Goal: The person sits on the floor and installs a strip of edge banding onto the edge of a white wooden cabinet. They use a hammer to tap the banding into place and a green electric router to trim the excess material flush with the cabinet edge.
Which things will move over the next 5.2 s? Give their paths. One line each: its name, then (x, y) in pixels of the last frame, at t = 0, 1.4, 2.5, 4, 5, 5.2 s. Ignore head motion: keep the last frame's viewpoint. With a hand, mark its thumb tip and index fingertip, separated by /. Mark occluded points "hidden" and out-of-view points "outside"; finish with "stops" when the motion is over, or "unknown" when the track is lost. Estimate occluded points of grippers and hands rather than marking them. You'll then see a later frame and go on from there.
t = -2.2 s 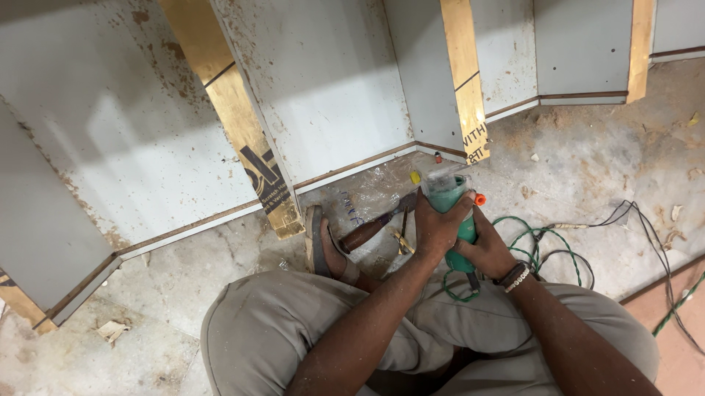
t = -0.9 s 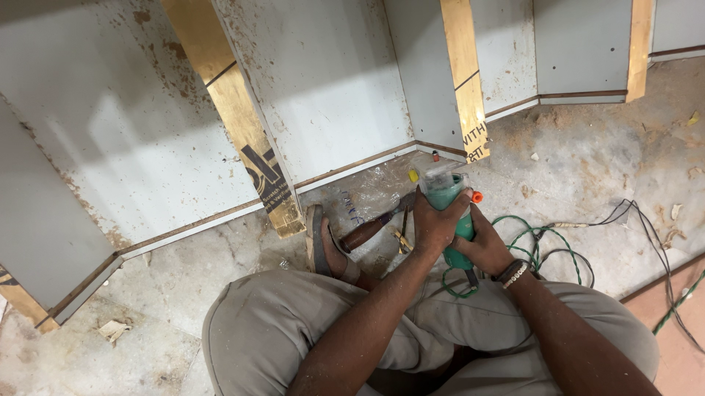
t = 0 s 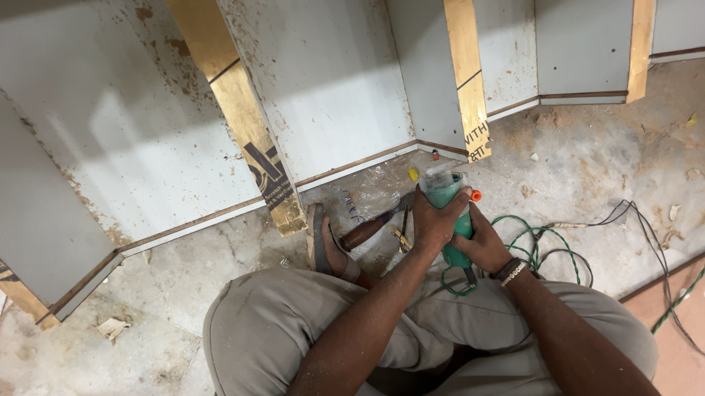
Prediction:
left hand: (467, 191)/(448, 176) (463, 191)/(441, 177) (459, 188)/(433, 173) (459, 192)/(440, 177) stops
right hand: (446, 238)/(457, 202) (444, 236)/(453, 199) (445, 233)/(450, 197) (438, 236)/(445, 203) (431, 233)/(446, 200) (430, 234)/(445, 199)

